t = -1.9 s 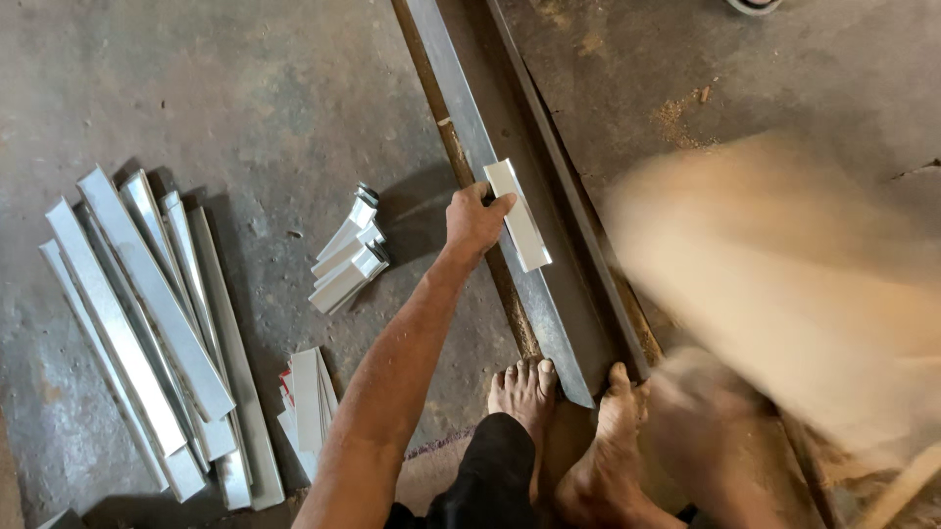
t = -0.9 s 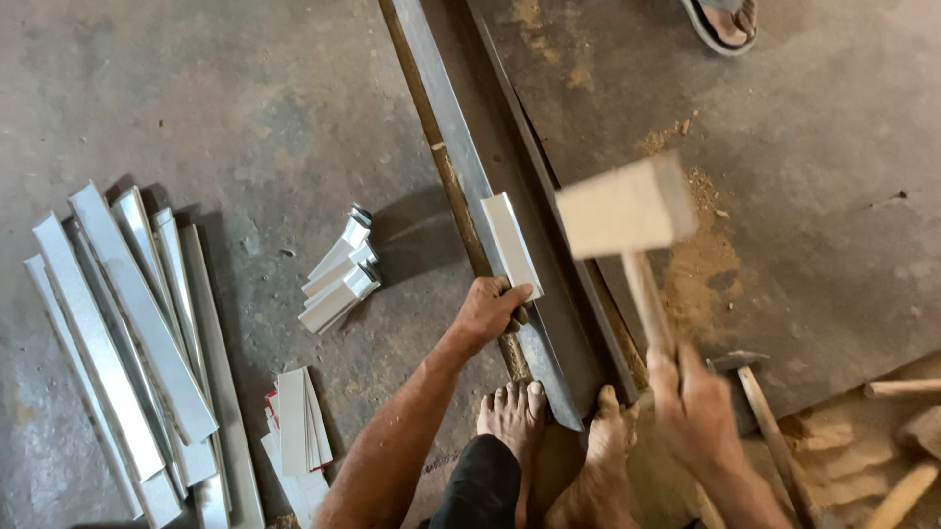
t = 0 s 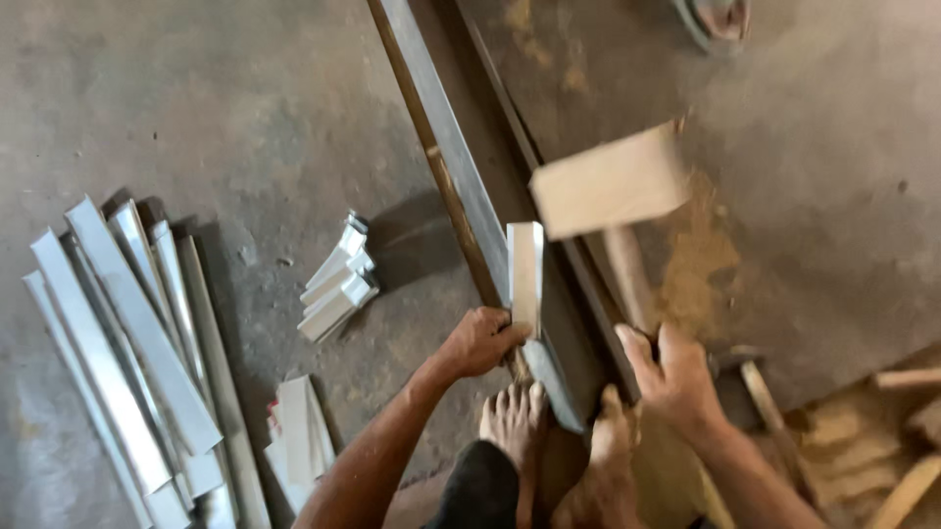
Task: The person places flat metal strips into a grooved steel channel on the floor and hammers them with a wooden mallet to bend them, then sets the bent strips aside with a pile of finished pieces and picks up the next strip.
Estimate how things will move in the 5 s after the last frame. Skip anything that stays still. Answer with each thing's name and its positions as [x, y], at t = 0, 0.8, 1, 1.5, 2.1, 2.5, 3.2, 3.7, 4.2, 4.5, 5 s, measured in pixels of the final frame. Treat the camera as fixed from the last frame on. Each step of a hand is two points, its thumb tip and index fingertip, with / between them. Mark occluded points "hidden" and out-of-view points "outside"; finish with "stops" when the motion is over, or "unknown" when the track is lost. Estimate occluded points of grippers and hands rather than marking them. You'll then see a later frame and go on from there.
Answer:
wooden mallet: [609, 185] [649, 237] [605, 292] [657, 337] [636, 290] [819, 272] [648, 278] [735, 276] [890, 295] [655, 252] [586, 286]
short metal strip: [525, 279] [508, 315] [523, 316] [515, 318] [515, 317] [517, 318] [511, 320] [509, 323] [532, 297] [532, 294] [523, 300]
left hand: [529, 332]/[518, 341] [510, 317]/[502, 313] [518, 321]/[513, 320] [520, 326]/[520, 324] [524, 321]/[522, 320] [526, 319]/[524, 308] [523, 325]/[525, 322] [489, 321]/[485, 326] [512, 296]/[505, 297] stops
right hand: [616, 337]/[629, 339] [673, 362]/[663, 388] [651, 418]/[650, 441] [644, 441]/[650, 440] [638, 429]/[644, 423] [710, 418]/[684, 438] [652, 394]/[641, 424] [709, 397]/[704, 431] [695, 419]/[697, 413] [652, 408]/[660, 410] [637, 410]/[650, 409]

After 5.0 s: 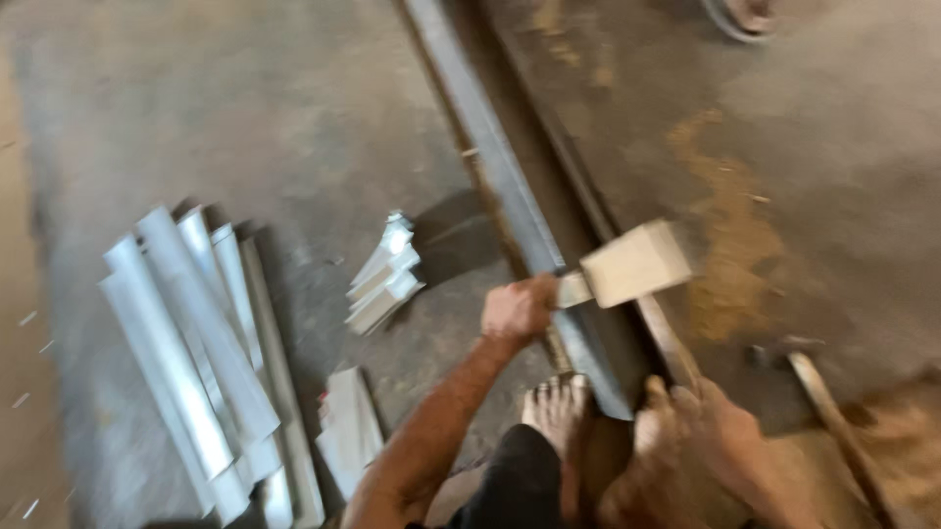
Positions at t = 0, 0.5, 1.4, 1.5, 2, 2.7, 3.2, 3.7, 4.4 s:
wooden mallet: [635, 266] [735, 310] stops
short metal strip: [568, 289] [379, 288] [385, 304] stops
short metal strip: hidden hidden hidden hidden hidden [413, 378] [441, 363] [421, 365] [495, 319]
small bunch of flat metal strips: hidden hidden hidden hidden hidden hidden [490, 354] [456, 344] [456, 344]
left hand: [553, 287]/[548, 290] [372, 321]/[372, 285] [344, 451]/[338, 447] [340, 443]/[321, 436] [373, 425]/[338, 423] [409, 399]/[418, 382] [469, 378]/[474, 365] [422, 380]/[422, 374] [466, 280]/[471, 261]
right hand: [688, 393]/[700, 393] [703, 374]/[717, 377] [662, 366]/[694, 382] [662, 372]/[685, 387] [657, 384]/[688, 405] [610, 377]/[635, 349] [507, 378]/[506, 371] [486, 367]/[499, 328] [541, 387]/[538, 340]

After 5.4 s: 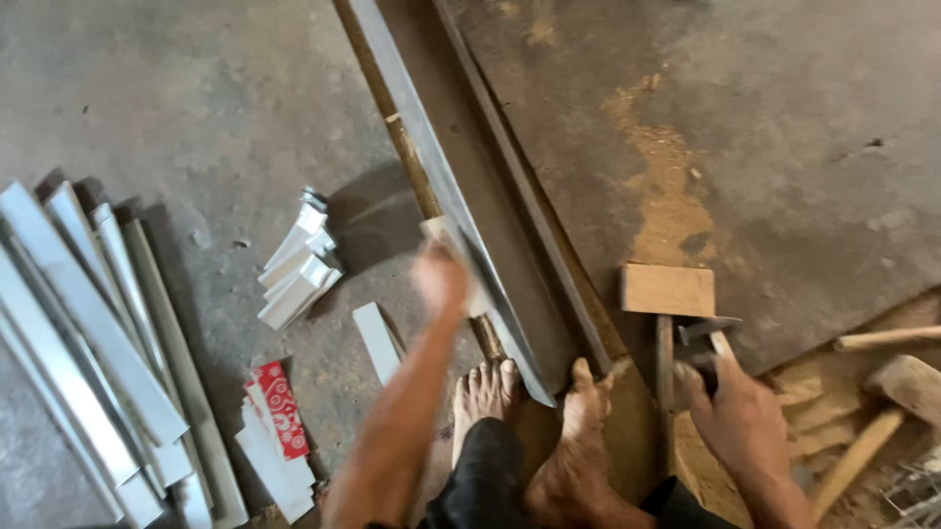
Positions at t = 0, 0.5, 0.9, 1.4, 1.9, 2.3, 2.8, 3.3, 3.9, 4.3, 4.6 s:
wooden mallet: [668, 291] [661, 248] [618, 94] [729, 78] [575, 144] [664, 161] [800, 244] [615, 184] [539, 178] [550, 213] [630, 274]
short metal strip: [456, 266] [464, 225] [463, 223] [461, 223] [461, 226] [459, 225] [458, 227] [459, 229] [468, 248] [472, 273] [505, 393]
left hand: [427, 232]/[435, 249] [440, 192]/[458, 213] [440, 188]/[454, 215] [441, 191]/[454, 213] [439, 191]/[459, 206] [435, 192]/[454, 206] [435, 191]/[450, 212] [440, 192]/[451, 211] [450, 214]/[460, 233] [457, 242]/[461, 249] [545, 359]/[531, 375]
right hand: [686, 379]/[705, 375] [663, 364]/[661, 386] [623, 276]/[609, 295] [578, 237]/[570, 253] [581, 296]/[581, 327] [624, 337]/[622, 337] [661, 346]/[638, 370] [610, 325]/[596, 339] [630, 267]/[596, 291] [558, 323]/[560, 346] [575, 364]/[565, 355]

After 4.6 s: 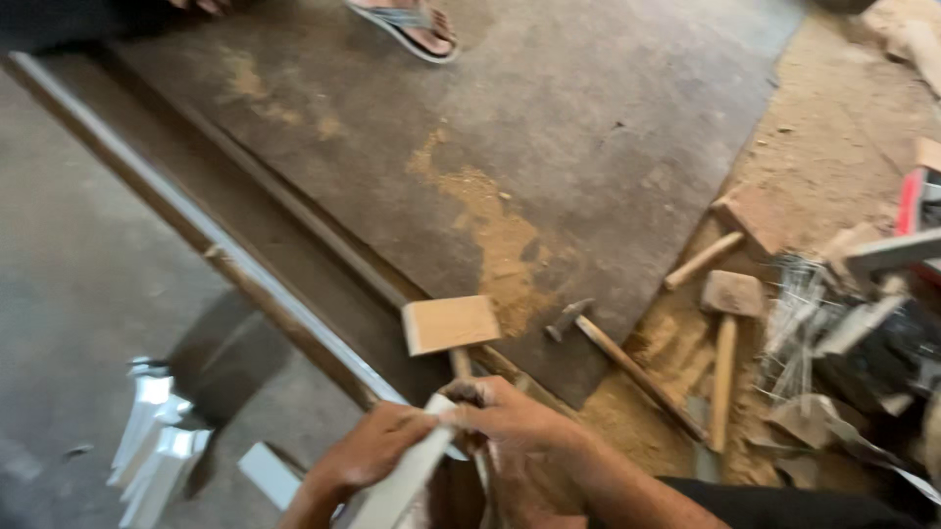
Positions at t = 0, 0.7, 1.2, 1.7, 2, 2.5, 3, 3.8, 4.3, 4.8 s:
wooden mallet: [450, 325] [450, 325] [370, 268] [351, 150] [345, 241] [533, 180] [396, 276] [378, 168] [478, 106] [371, 231]
short metal strip: [404, 470] [324, 341] [328, 327] [330, 328] [326, 330] stops
left hand: [428, 418]/[427, 438] [265, 319]/[307, 320] [274, 300]/[313, 306] [274, 299]/[311, 317] [273, 303]/[311, 310] [270, 307]/[310, 310] [273, 306]/[310, 315] [278, 305]/[310, 308] stops
right hand: [454, 410]/[448, 405] [471, 370]/[504, 332] [469, 356]/[478, 353] [459, 283]/[448, 289] [436, 334]/[450, 348] [528, 353]/[530, 367] [477, 359]/[469, 367] [439, 302]/[438, 333] [479, 283]/[461, 305] [437, 321]/[446, 335]

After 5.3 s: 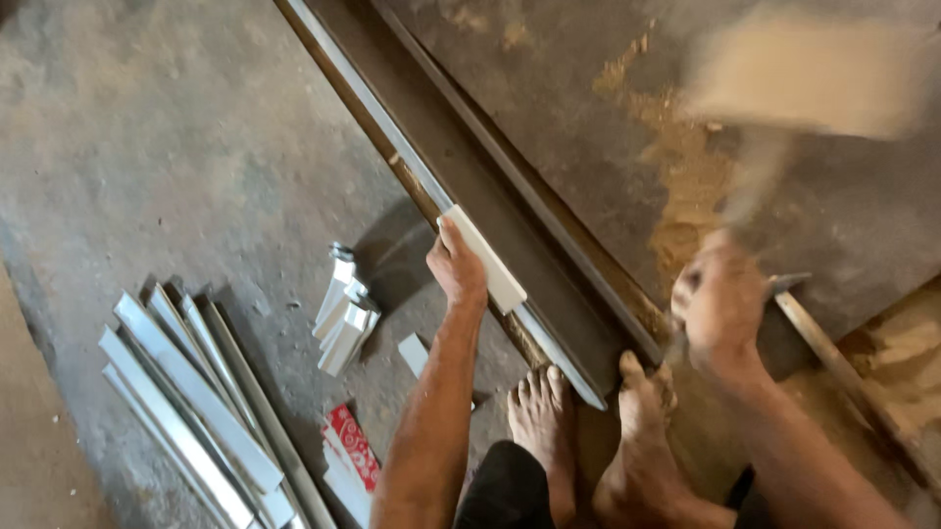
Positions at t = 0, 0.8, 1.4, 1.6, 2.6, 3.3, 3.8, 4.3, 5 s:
wooden mallet: [806, 76] [605, 291] [690, 137] [766, 150] [553, 145] [493, 182] [562, 125] [576, 257] [843, 225]
short metal strip: [484, 259] [483, 255] [478, 225] [480, 226] [488, 240] [488, 246] [508, 342] [504, 295] [504, 295]
left hand: [444, 216]/[468, 226] [478, 219]/[470, 240] [464, 209]/[463, 204] [465, 210]/[464, 207] [513, 267]/[518, 291] [517, 277]/[519, 299] [525, 337]/[526, 341] [506, 298]/[512, 290] [504, 297]/[510, 289]
right hand: [689, 271]/[664, 292] [686, 414]/[705, 396] [733, 334]/[736, 341] [682, 346]/[686, 335] [650, 302]/[664, 296] [587, 292]/[619, 291] [540, 306]/[560, 299] [661, 367]/[668, 378] [668, 375]/[686, 371]

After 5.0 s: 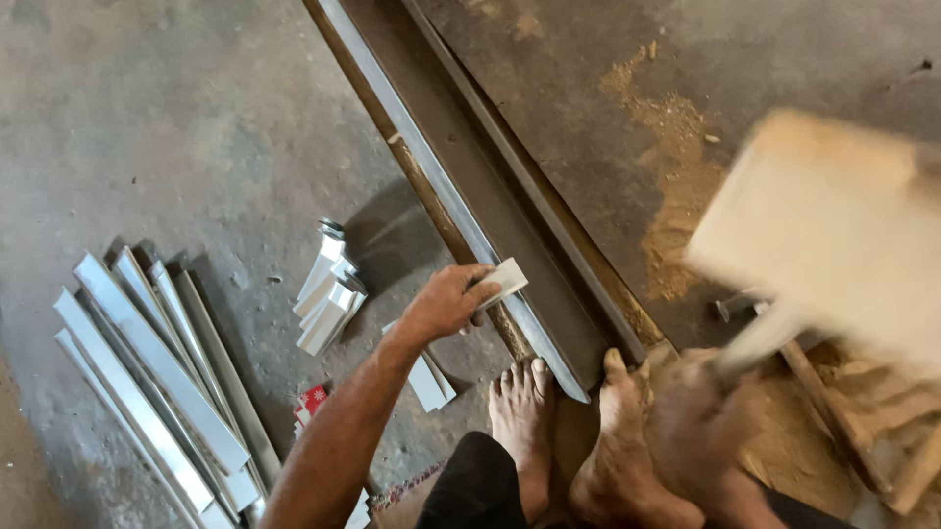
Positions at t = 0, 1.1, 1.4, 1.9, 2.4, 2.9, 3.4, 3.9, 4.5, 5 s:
wooden mallet: [831, 235] [628, 214] [659, 204] [558, 230] [632, 184] [667, 268] stops
short metal strip: [496, 284] [484, 290] [509, 261] [510, 262] [514, 261] [460, 330] [530, 373] [327, 307] [318, 313] [318, 313]
red patterned metal strip: [312, 403] [312, 403] [312, 403] [312, 403] [312, 403] [312, 403] [312, 403] [312, 403] [319, 425] hidden
left hand: [496, 286]/[501, 278] [476, 290]/[473, 291] [480, 265]/[478, 267] [488, 267]/[486, 272] [488, 265]/[487, 269] [453, 364]/[447, 356] [527, 397]/[526, 383] [366, 309]/[309, 283] [348, 446]/[300, 454] [380, 468]/[340, 464]
right hand: [650, 372]/[667, 369] [659, 326]/[661, 356] [691, 351]/[698, 359] [636, 348]/[643, 353] [648, 344]/[661, 339] [624, 328]/[668, 330] [521, 388]/[529, 368] [540, 366]/[556, 325] [603, 348]/[635, 333] [604, 352]/[647, 345]

